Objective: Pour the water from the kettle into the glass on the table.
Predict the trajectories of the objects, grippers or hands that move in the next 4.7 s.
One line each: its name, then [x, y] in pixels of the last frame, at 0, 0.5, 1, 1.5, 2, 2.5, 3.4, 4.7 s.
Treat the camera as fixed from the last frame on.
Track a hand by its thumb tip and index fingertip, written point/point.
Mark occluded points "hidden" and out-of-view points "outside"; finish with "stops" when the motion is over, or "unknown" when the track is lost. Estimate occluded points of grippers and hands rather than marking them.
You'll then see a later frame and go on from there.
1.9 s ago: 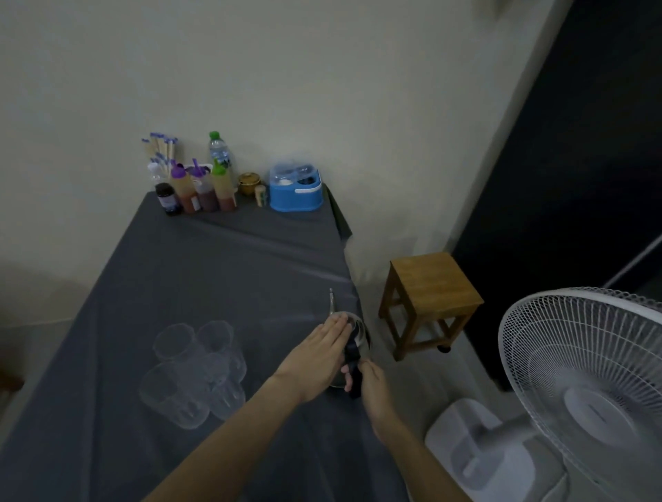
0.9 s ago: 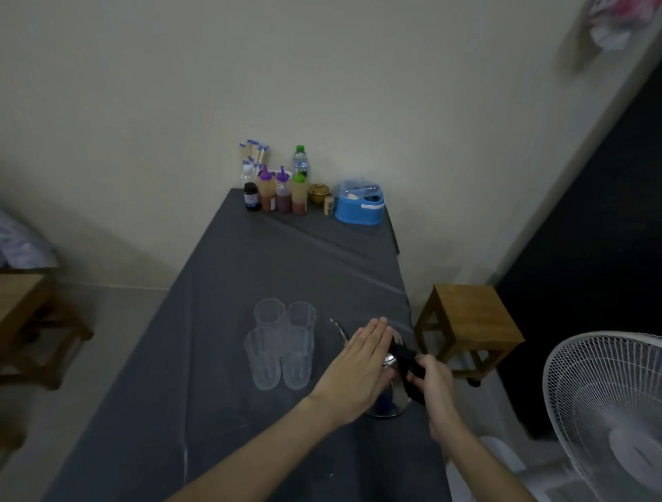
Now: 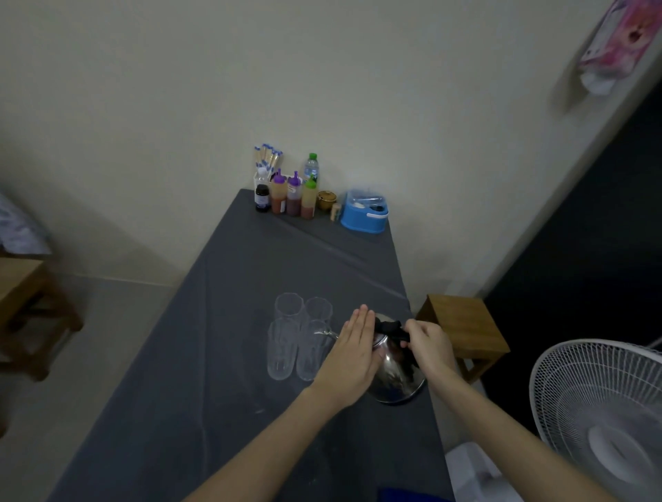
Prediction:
stainless steel kettle with black handle: [393, 364] [402, 357] [402, 352] [401, 351] [401, 353] [398, 351] [378, 362] [365, 337]
left hand: [385, 348]/[370, 309] [391, 341]/[372, 303] [388, 335]/[368, 300] [384, 328]/[365, 296] [386, 329]/[365, 297] [378, 326]/[360, 295] [376, 335]/[370, 300] [342, 318]/[325, 286]
right hand: [406, 324]/[397, 338] [410, 313]/[407, 333] [405, 307]/[407, 330] [402, 305]/[403, 327] [402, 306]/[401, 328] [397, 302]/[398, 327] [405, 327]/[394, 343] [363, 288]/[367, 311]

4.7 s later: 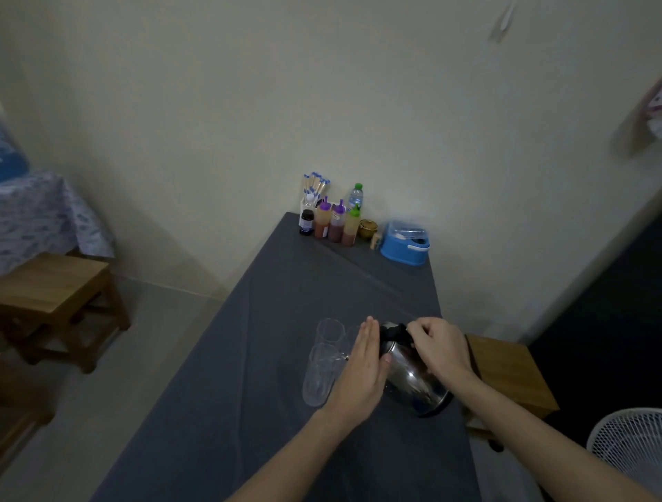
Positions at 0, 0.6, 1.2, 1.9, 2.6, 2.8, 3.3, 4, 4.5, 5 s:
stainless steel kettle with black handle: [413, 375] [414, 370] [411, 367] [419, 373] [436, 351] [436, 345] [432, 331] [429, 324] [433, 332] [436, 343]
left hand: [389, 352]/[373, 317] [388, 349]/[371, 314] [387, 348]/[368, 314] [408, 346]/[390, 313] [425, 328]/[408, 301] [422, 323]/[402, 299] [412, 322]/[393, 294] [409, 319]/[389, 288] [413, 322]/[395, 291] [415, 325]/[402, 295]
right hand: [412, 323]/[416, 348] [410, 319]/[416, 343] [406, 317]/[411, 341] [430, 328]/[428, 349] [444, 311]/[444, 331] [437, 303]/[441, 324] [423, 290]/[429, 310] [418, 283]/[424, 303] [427, 292]/[433, 311] [439, 302]/[445, 323]

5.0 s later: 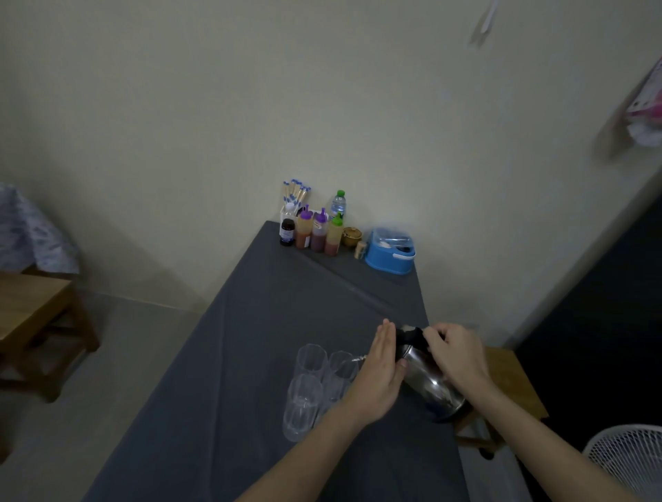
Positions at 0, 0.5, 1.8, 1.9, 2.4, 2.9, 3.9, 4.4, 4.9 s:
stainless steel kettle with black handle: [427, 377] [408, 382] [383, 349] [382, 348] [375, 341] [377, 340] [383, 348] [408, 395] [418, 458]
left hand: [403, 357]/[388, 321] [391, 354]/[380, 319] [355, 340]/[334, 308] [354, 338]/[332, 307] [350, 343]/[321, 313] [350, 345]/[322, 315] [359, 345]/[337, 310] [408, 371]/[401, 334] [432, 426]/[439, 397]
right hand: [429, 329]/[436, 353] [422, 335]/[422, 360] [365, 305]/[375, 326] [363, 304]/[373, 324] [353, 303]/[366, 322] [353, 304]/[367, 322] [373, 312]/[379, 331] [437, 361]/[433, 381] [459, 441]/[453, 449]

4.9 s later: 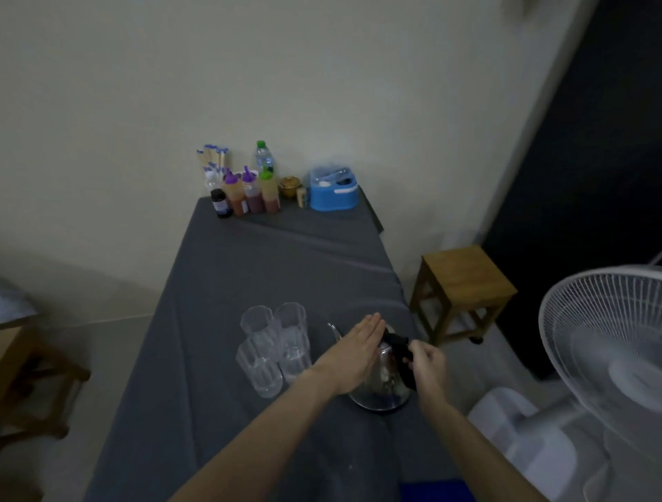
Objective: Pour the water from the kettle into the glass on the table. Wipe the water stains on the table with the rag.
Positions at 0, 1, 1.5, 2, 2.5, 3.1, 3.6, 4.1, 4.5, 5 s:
stainless steel kettle with black handle: [380, 374] [397, 367] stops
blue rag: [437, 492] [437, 492] outside outside outside outside outside outside outside outside
left hand: [375, 344]/[379, 315] [405, 365]/[406, 330] outside outside outside stops
right hand: [410, 347]/[403, 356] [433, 362]/[427, 373] outside/[424, 495] outside/[435, 499] [395, 496]/[410, 455] [381, 450]/[385, 426] [282, 487]/[283, 458] outside outside/[376, 489] [303, 494]/[293, 460]

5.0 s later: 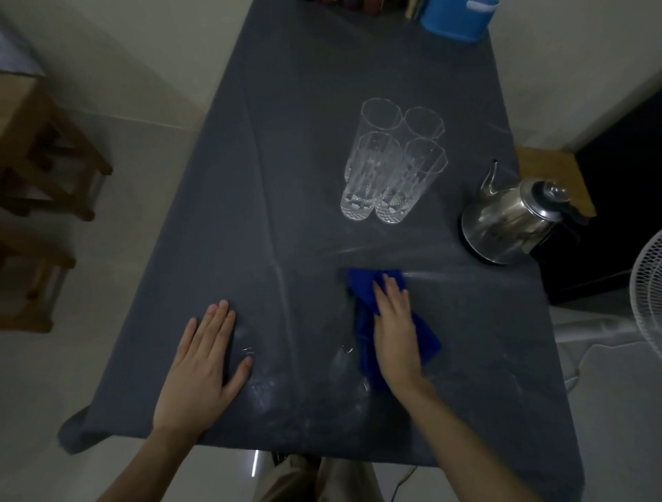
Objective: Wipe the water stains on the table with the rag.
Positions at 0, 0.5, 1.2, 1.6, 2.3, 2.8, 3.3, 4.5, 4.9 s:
blue rag: [387, 326] [327, 369] [505, 365] [404, 341] [427, 376] [473, 368] [292, 392] [331, 374] [412, 375]
right hand: [381, 313]/[376, 283] [304, 383]/[298, 341] [497, 356]/[500, 327] [395, 348]/[390, 313] [418, 371]/[410, 347] [445, 374]/[464, 343] [276, 412]/[264, 387] [302, 384]/[301, 350] [404, 378]/[403, 359]

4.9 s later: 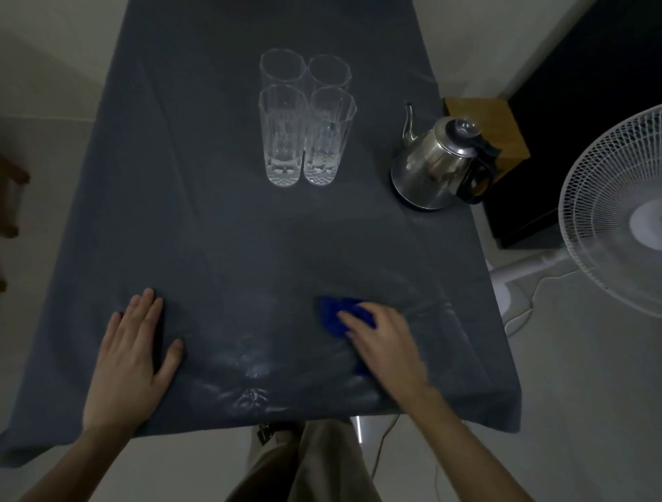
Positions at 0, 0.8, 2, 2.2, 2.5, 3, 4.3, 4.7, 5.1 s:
blue rag: [350, 326] [262, 375] [334, 354] [428, 313] [396, 327] [242, 356] [402, 270] [217, 295] [389, 296]
left hand: [182, 339]/[160, 299] [182, 339]/[161, 299] [183, 339]/[161, 300] [182, 337]/[160, 298] [167, 335]/[158, 300] [155, 336]/[156, 300] [131, 334]/[120, 304] stops
right hand: [347, 332]/[346, 315] [250, 388]/[230, 373] [342, 377]/[319, 348] [424, 333]/[426, 304] [379, 335]/[372, 310] [227, 383]/[208, 372] [395, 279]/[392, 255] [185, 304]/[180, 285] [379, 303]/[369, 280]

